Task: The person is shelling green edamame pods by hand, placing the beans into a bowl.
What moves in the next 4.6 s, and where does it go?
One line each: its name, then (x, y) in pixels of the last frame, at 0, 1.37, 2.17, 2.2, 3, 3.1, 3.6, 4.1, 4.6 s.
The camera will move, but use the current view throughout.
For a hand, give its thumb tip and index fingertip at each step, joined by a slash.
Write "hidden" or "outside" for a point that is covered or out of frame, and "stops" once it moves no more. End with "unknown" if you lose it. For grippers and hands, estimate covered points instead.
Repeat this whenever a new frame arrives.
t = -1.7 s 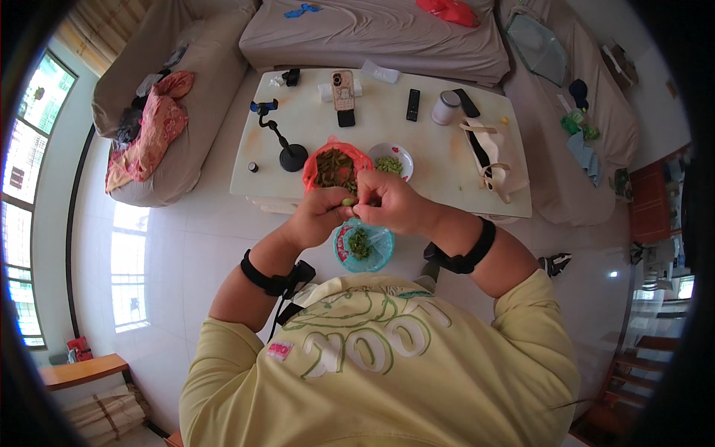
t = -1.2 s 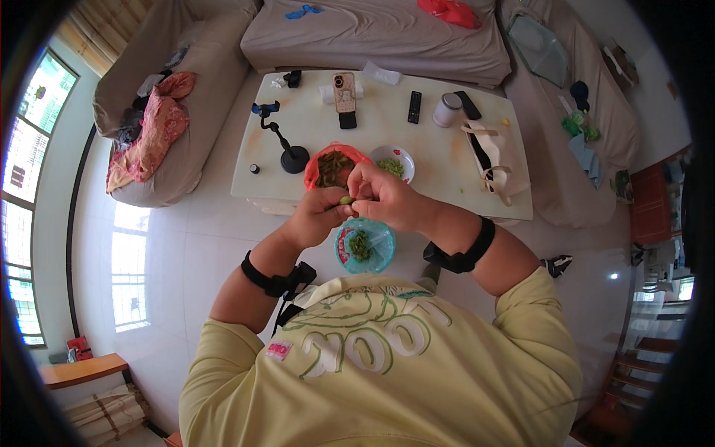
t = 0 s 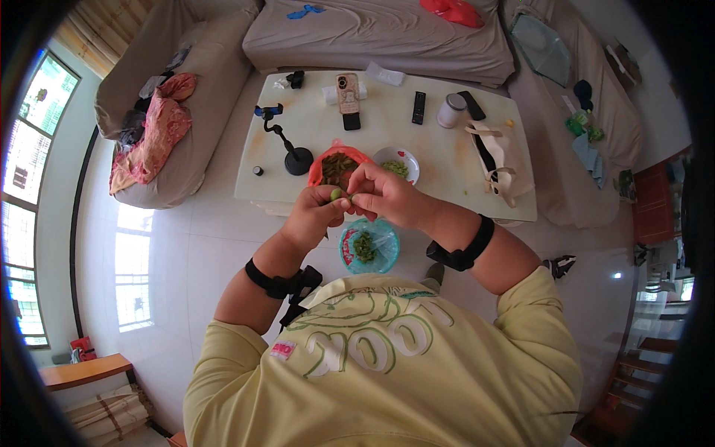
green edamame pod: (338, 196) (347, 198) (362, 236) (363, 236) hidden hidden hidden hidden hidden
green edamame pod: hidden hidden hidden hidden (360, 179) (354, 181) (358, 193) (354, 213) (338, 193)
left hand: (345, 197)/(346, 203) (357, 201)/(358, 201) (361, 236)/(358, 234) (361, 235)/(359, 234) (347, 186)/(354, 182) (350, 184)/(357, 180) (354, 200)/(354, 196) (352, 219)/(352, 212) (331, 189)/(329, 183)
right hand: (356, 195)/(354, 188) (363, 192)/(352, 191) (409, 144)/(406, 145) (408, 143)/(405, 142) (367, 182)/(366, 175) (363, 184)/(364, 178) (363, 191)/(367, 187) (360, 214)/(365, 209) (348, 214)/(354, 226)

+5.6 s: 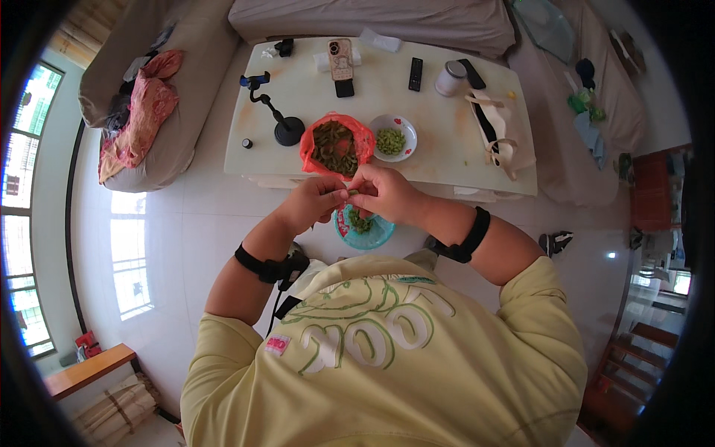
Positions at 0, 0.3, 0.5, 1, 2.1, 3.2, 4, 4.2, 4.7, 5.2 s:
green edamame pod: hidden hidden hidden hidden hidden hidden hidden (354, 157) (357, 165) (338, 147)
handful of edamame pods: hidden hidden hidden hidden hidden (322, 171) (329, 181) (329, 182) (327, 186) (326, 191)
left hand: (347, 189)/(344, 197) (348, 207)/(351, 208) (349, 204)/(350, 205) (349, 185)/(349, 188) (349, 185)/(346, 202) (327, 146)/(344, 145) (331, 141)/(345, 153) (342, 150)/(345, 157) (349, 179)/(354, 169) (328, 139)/(330, 151)
right hand: (350, 197)/(354, 191) (355, 205)/(359, 199) (356, 199)/(359, 197) (358, 178)/(356, 178) (357, 177)/(353, 180) (392, 101)/(390, 107) (349, 165)/(346, 155) (359, 165)/(360, 153) (366, 174)/(371, 171) (353, 176)/(357, 178)

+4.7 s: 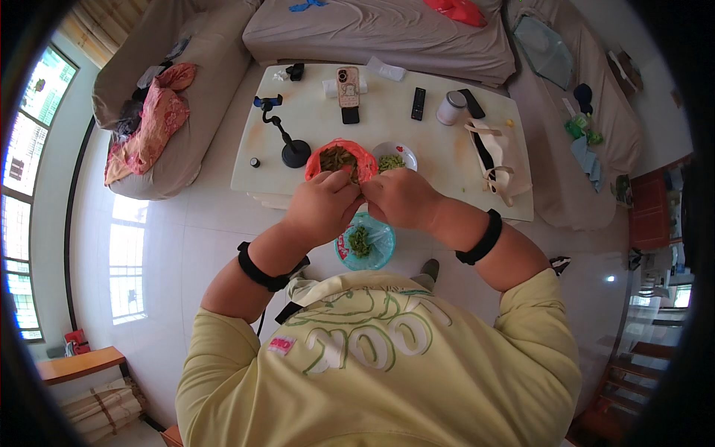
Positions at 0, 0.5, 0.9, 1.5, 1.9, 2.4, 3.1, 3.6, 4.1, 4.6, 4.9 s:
green edamame pod: (361, 187) (344, 169) (337, 171) (354, 177) (356, 174) (358, 172) (357, 169) (358, 167) (354, 171) (351, 175) (347, 178)
handful of edamame pods: (332, 205) (331, 209) (321, 197) (337, 216) hidden hidden hidden hidden hidden hidden hidden
left hand: (353, 199)/(358, 190) (336, 161)/(337, 172) (329, 164)/(344, 165) (349, 173)/(355, 175) (360, 185)/(360, 178) (361, 191)/(353, 188) (359, 182)/(359, 187) (361, 184)/(361, 190) (353, 179)/(355, 192) (349, 182)/(346, 197) (345, 182)/(351, 193)
right hand: (369, 196)/(373, 193) (357, 197)/(360, 199) (372, 221)/(367, 220) (358, 175)/(357, 173) (356, 174)/(355, 169) (362, 170)/(360, 172) (364, 159)/(354, 160) (357, 170)/(354, 168) (365, 163)/(357, 162) (366, 171)/(360, 159) (360, 181)/(353, 168)

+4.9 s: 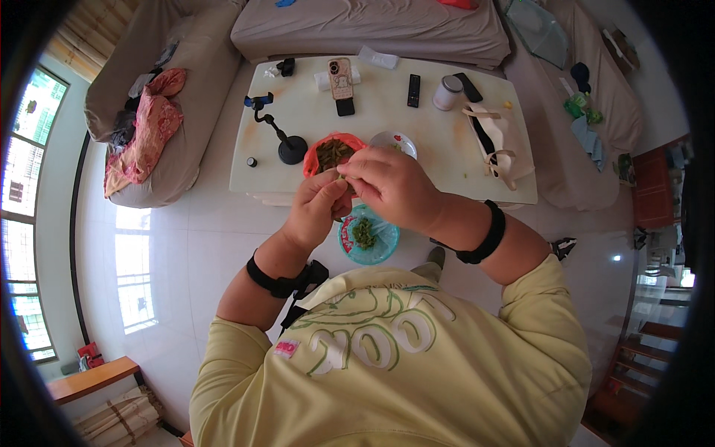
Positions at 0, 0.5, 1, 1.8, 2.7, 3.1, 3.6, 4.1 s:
green edamame pod: (341, 175) (357, 175) (347, 176) (357, 205) hidden hidden hidden hidden
left hand: (339, 179)/(347, 191) (347, 178)/(347, 191) (345, 177)/(351, 187) (346, 203)/(346, 217) (331, 161)/(356, 176) (338, 164)/(356, 182) (348, 191)/(349, 191) (351, 190)/(348, 184)
right hand: (355, 178)/(346, 165) (365, 158)/(356, 156) (354, 175)/(346, 171) (404, 131)/(400, 130) (349, 208)/(348, 194) (355, 191)/(357, 181) (363, 190)/(365, 185) (361, 183)/(367, 193)

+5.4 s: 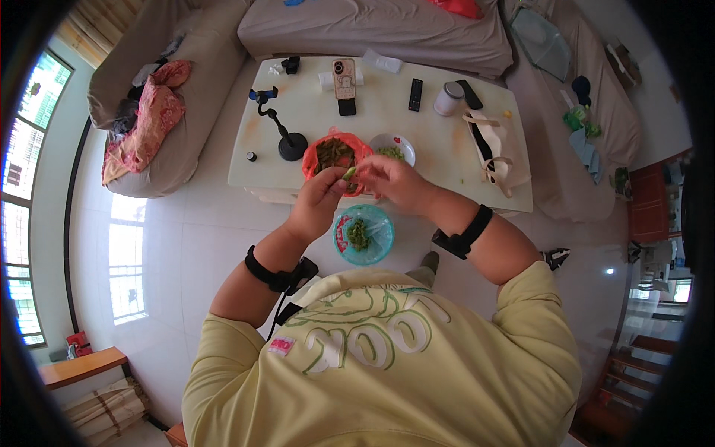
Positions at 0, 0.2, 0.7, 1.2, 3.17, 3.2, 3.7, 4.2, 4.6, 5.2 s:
left hand: (342, 178)/(351, 181) (349, 182)/(352, 171) (349, 186)/(348, 178) (349, 187)/(348, 180) (349, 188)/(349, 189) (349, 188)/(350, 188) (356, 206)/(361, 206) (323, 156)/(349, 170) (329, 156)/(355, 172) (343, 170)/(347, 164)
right hand: (361, 192)/(356, 185) (353, 178)/(352, 168) (353, 189)/(355, 179) (352, 187)/(360, 175) (366, 158)/(359, 160) (370, 152)/(362, 155) (402, 134)/(399, 134) (352, 166)/(343, 160) (351, 189)/(344, 181) (353, 175)/(356, 174)

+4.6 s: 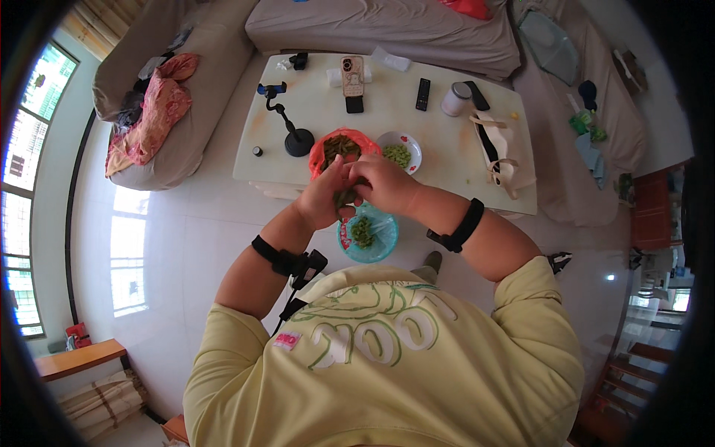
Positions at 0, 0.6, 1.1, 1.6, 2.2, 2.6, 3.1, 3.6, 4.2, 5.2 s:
green edamame pod: hidden hidden hidden hidden (360, 178) (360, 179) (360, 198) (342, 183) (359, 205) (362, 200)
handful of edamame pods: (340, 199) (339, 200) (326, 183) (340, 203) hidden hidden hidden hidden hidden hidden
left hand: (337, 152)/(364, 168) (352, 166)/(355, 160) (335, 156)/(339, 151) (344, 162)/(349, 146) (350, 171)/(354, 184) (355, 178)/(359, 186) (361, 208)/(359, 200) (342, 187)/(340, 183) (364, 211)/(356, 204) (368, 204)/(374, 205)
right hand: (359, 186)/(352, 177) (361, 172)/(365, 171) (373, 152)/(376, 148) (353, 196)/(348, 182) (369, 179)/(364, 166) (370, 188)/(372, 178) (368, 201)/(371, 205) (377, 223)/(370, 219) (366, 198)/(361, 193) (367, 195)/(359, 194)

